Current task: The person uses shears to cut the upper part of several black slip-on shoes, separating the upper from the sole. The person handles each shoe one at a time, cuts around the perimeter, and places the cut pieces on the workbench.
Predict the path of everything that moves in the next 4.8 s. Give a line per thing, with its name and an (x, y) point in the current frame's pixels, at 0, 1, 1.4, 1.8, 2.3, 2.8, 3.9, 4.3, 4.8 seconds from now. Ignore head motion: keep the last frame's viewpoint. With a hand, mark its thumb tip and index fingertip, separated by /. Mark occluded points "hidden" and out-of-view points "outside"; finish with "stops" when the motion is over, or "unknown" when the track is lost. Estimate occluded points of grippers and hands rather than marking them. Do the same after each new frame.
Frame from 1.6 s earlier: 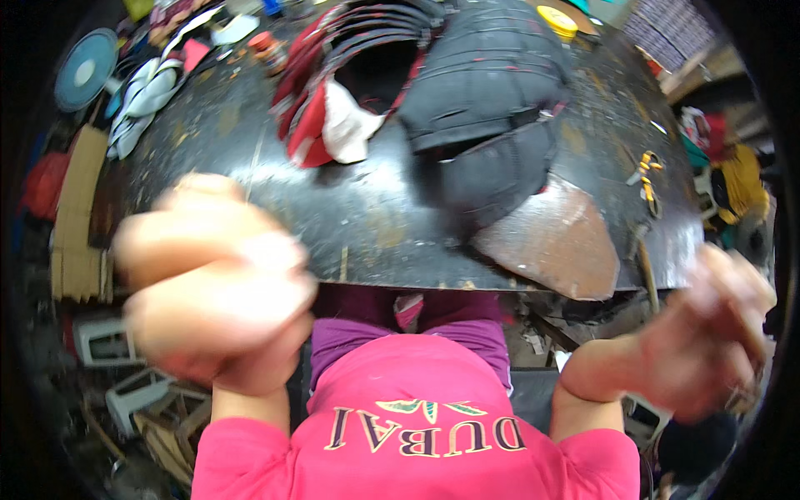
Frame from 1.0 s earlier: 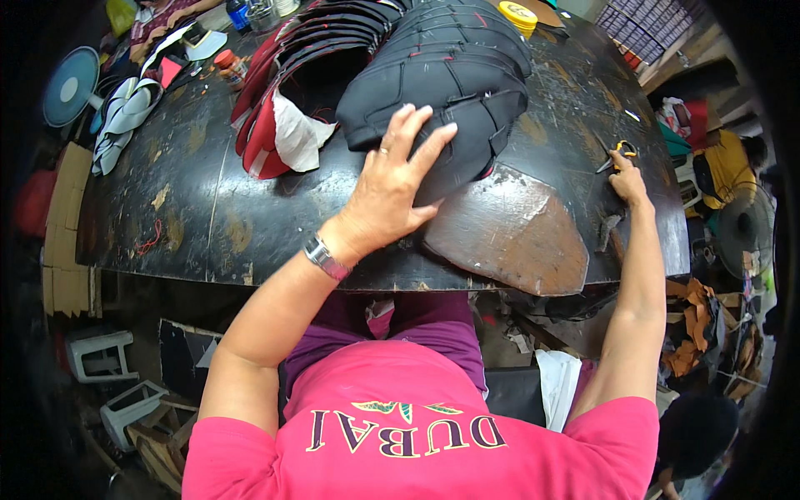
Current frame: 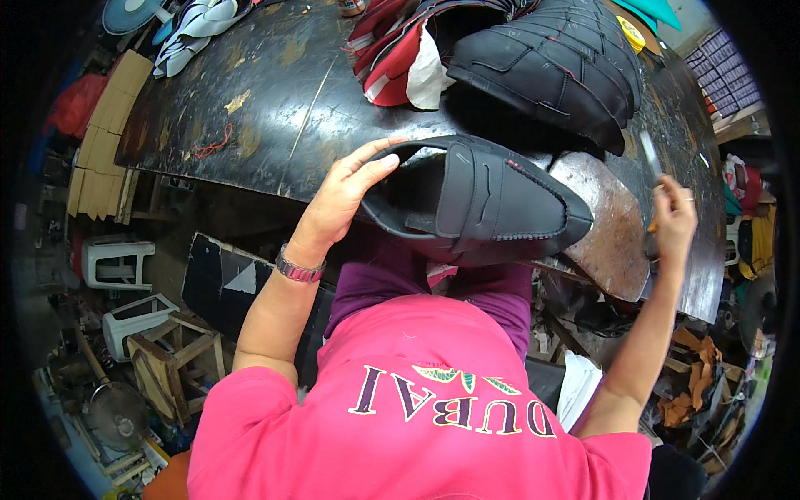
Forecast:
black slip-on shoe upper: (481, 200) (451, 218) (445, 215) (446, 220) (436, 234) (432, 248) (428, 221) (426, 199) (420, 210)
yellow and black shears: (658, 187) (631, 224) (632, 218) (634, 232) (533, 262) (518, 250) (537, 241) (558, 248) (522, 262)
left hand: (394, 159)/(409, 140) (451, 160)/(432, 156) (466, 156)/(455, 159) (470, 151)/(465, 159) (459, 163)/(452, 176) (452, 173)/(450, 185) (432, 152)/(422, 159) (358, 211)/(356, 183) (381, 223)/(369, 214)
right hand: (663, 193)/(666, 180) (629, 254)/(639, 250) (634, 249)/(640, 243) (633, 260)/(631, 256) (530, 299)/(545, 280) (521, 290)/(536, 273) (520, 280)/(535, 274) (536, 283)/(551, 274) (532, 303)/(548, 279)

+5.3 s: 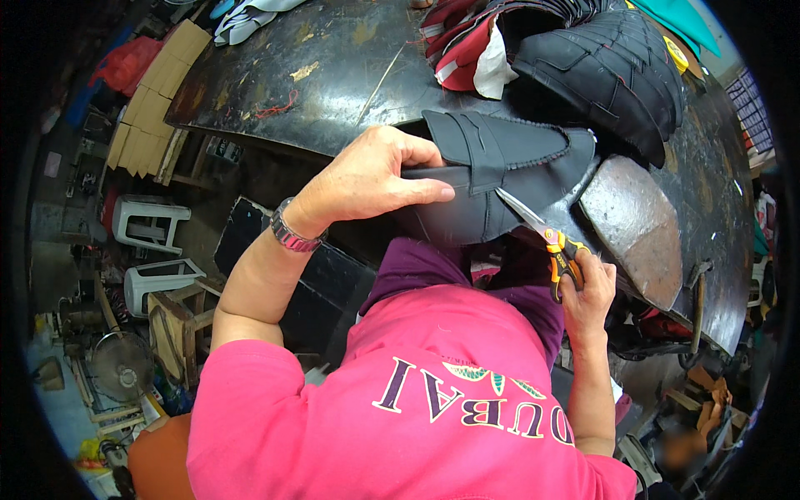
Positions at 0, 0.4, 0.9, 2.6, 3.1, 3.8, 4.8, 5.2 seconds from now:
black slip-on shoe upper: (488, 175) (486, 175) (484, 176) (518, 170) (514, 161) (510, 162) (510, 153) (492, 176)
yellow and black shears: (554, 240) (550, 245) (559, 248) (609, 253) (601, 209) (583, 208) (573, 211) (594, 170)
left hand: (443, 194)/(431, 186) (444, 202)/(433, 190) (448, 208)/(434, 200) (468, 159)/(467, 122) (465, 160)/(482, 101) (459, 155)/(482, 103) (466, 126)/(478, 93) (452, 116)/(459, 89)
right hand: (565, 278)/(576, 258) (558, 280)/(569, 261) (570, 285)/(579, 267) (594, 288)/(604, 291) (630, 246)/(635, 221) (618, 232)/(613, 204) (611, 234)/(608, 211) (629, 203)/(628, 175)

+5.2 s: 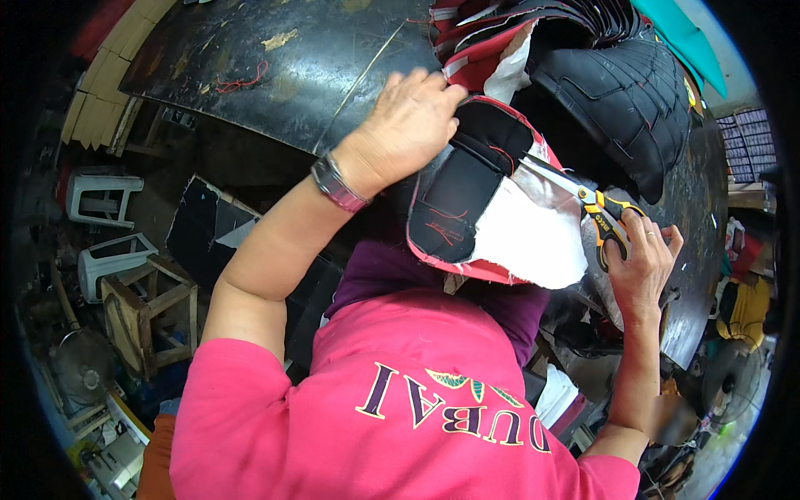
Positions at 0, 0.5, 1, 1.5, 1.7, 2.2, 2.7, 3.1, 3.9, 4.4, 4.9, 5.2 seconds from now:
black slip-on shoe upper: (488, 194) (490, 195) (493, 202) (491, 204) (495, 201) (477, 198) (459, 202) (457, 211) (415, 151) (508, 156) (430, 162) (470, 168)
yellow and black shears: (591, 200) (594, 193) (579, 196) (574, 194) (572, 193) (570, 210) (619, 227) (623, 227) (570, 259) (572, 268) (549, 275) (538, 270)
left hand: (453, 118)/(466, 89) (489, 160)/(487, 144) (497, 143)/(487, 140) (500, 143)/(490, 139) (497, 116)/(490, 101) (368, 101)/(401, 114) (339, 111)/(361, 123) (333, 124)/(357, 124) (309, 143)/(284, 91) (431, 185)/(436, 167) (402, 80)/(392, 77) (488, 222)/(511, 178)
right hand: (620, 239)/(626, 214) (625, 226)/(629, 202) (605, 228)/(609, 209) (598, 227)/(604, 210) (594, 229)/(602, 215) (590, 247)/(597, 231) (610, 260)/(620, 248) (611, 258)/(622, 245) (554, 287)/(565, 283) (564, 293)/(557, 288) (553, 303)/(528, 298) (544, 300)/(517, 294)

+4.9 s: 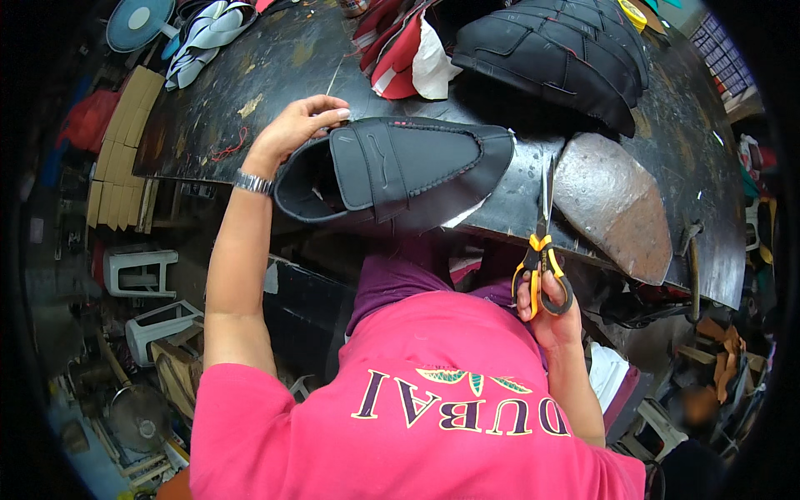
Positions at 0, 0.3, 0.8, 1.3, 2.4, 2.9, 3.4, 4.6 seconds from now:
black slip-on shoe upper: (394, 171) (389, 160) (389, 160) (408, 189) (401, 194) stops
yellow and black shears: (540, 244) (526, 242) (518, 234) (552, 247) (530, 247) (542, 238) (535, 236) (506, 259)
left hand: (347, 110)/(344, 110) (441, 205)/(448, 157) (479, 171)/(486, 147) (495, 176)/(492, 168) (519, 159)/(507, 154) (522, 157)/(511, 150) (520, 157)/(512, 153) (476, 174)/(480, 143)
right hand: (550, 271)/(527, 274) (538, 269)/(514, 271) (533, 259)/(509, 268) (560, 275)/(534, 279) (525, 289)/(546, 281) (538, 277)/(561, 271) (541, 275)/(550, 270) (527, 281)/(503, 291)

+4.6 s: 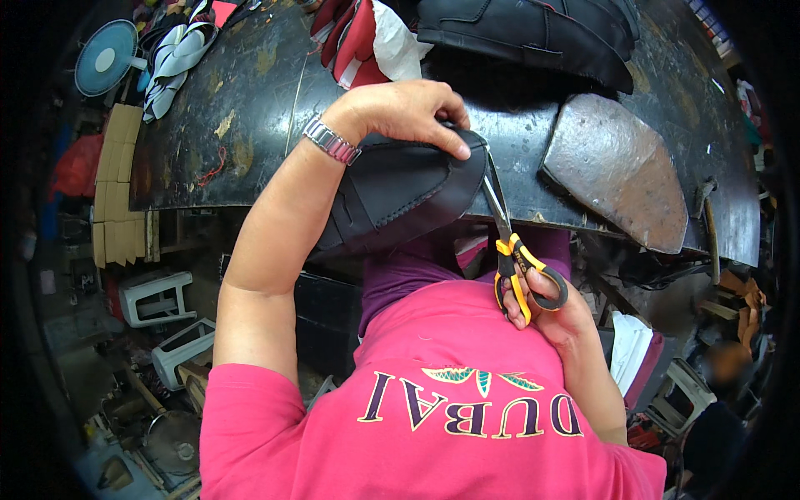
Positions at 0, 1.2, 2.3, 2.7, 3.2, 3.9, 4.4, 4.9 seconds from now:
black slip-on shoe upper: (390, 194) (368, 188) (370, 201) (375, 206) (366, 195) (282, 161) (277, 158) (331, 173)
yellow and black shears: (509, 245) (485, 226) (486, 223) (501, 229) (490, 233) (646, 169) (628, 155) (483, 209)
left hand: (465, 157)/(465, 121) (417, 145)/(438, 106) (439, 164)/(470, 114) (445, 176)/(478, 125) (421, 136)/(454, 88) (188, 131)/(200, 130) (306, 232)/(291, 187) (364, 274)/(339, 218)
right hand: (534, 267)/(510, 279) (508, 268)/(484, 249) (493, 261)/(494, 250) (511, 267)/(511, 253) (492, 271)/(497, 256) (634, 200)/(630, 193) (609, 195)/(612, 178) (507, 254)/(515, 226)

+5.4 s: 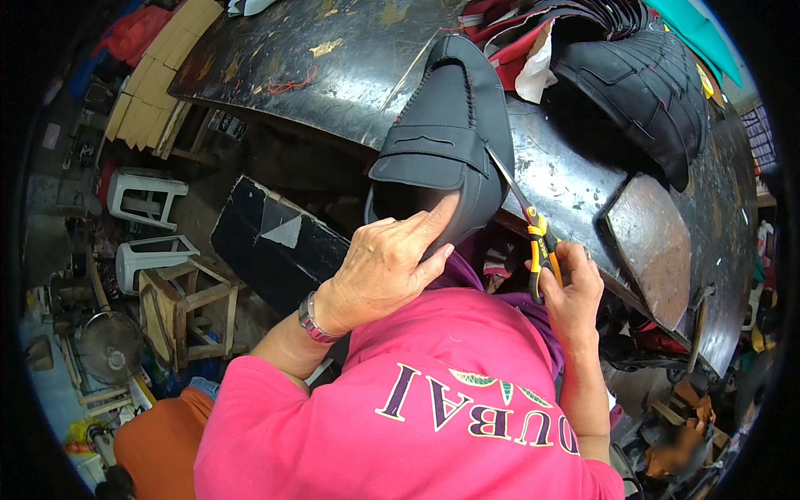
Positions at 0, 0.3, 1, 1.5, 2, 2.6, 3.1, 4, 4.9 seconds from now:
black slip-on shoe upper: (441, 140) (441, 139) (326, 93) (365, 64) stops
yellow and black shears: (536, 226) (540, 223) (575, 227) (607, 199) (674, 160) (659, 97) (658, 186) (701, 255) (590, 288)
black slip-on shoe upper: (625, 107) (625, 107) (625, 107) (625, 107) (625, 107) (625, 107) (628, 94) (597, 103) (515, 141)
left hand: (443, 253)/(452, 190) (441, 253)/(452, 192) (291, 134)/(272, 91) (419, 93)/(415, 46) (546, 89)/(548, 51) (534, 47)/(553, 30) (560, 91)/(577, 33) (484, 54)/(545, 26) (543, 238)/(587, 181)
right hand: (542, 273)/(555, 255) (546, 266)/(561, 250) (564, 260)/(574, 251) (583, 229)/(601, 223) (640, 180)/(658, 182) (636, 113)/(653, 118) (627, 207)/(644, 205) (669, 268)/(682, 269) (586, 310)/(575, 304)

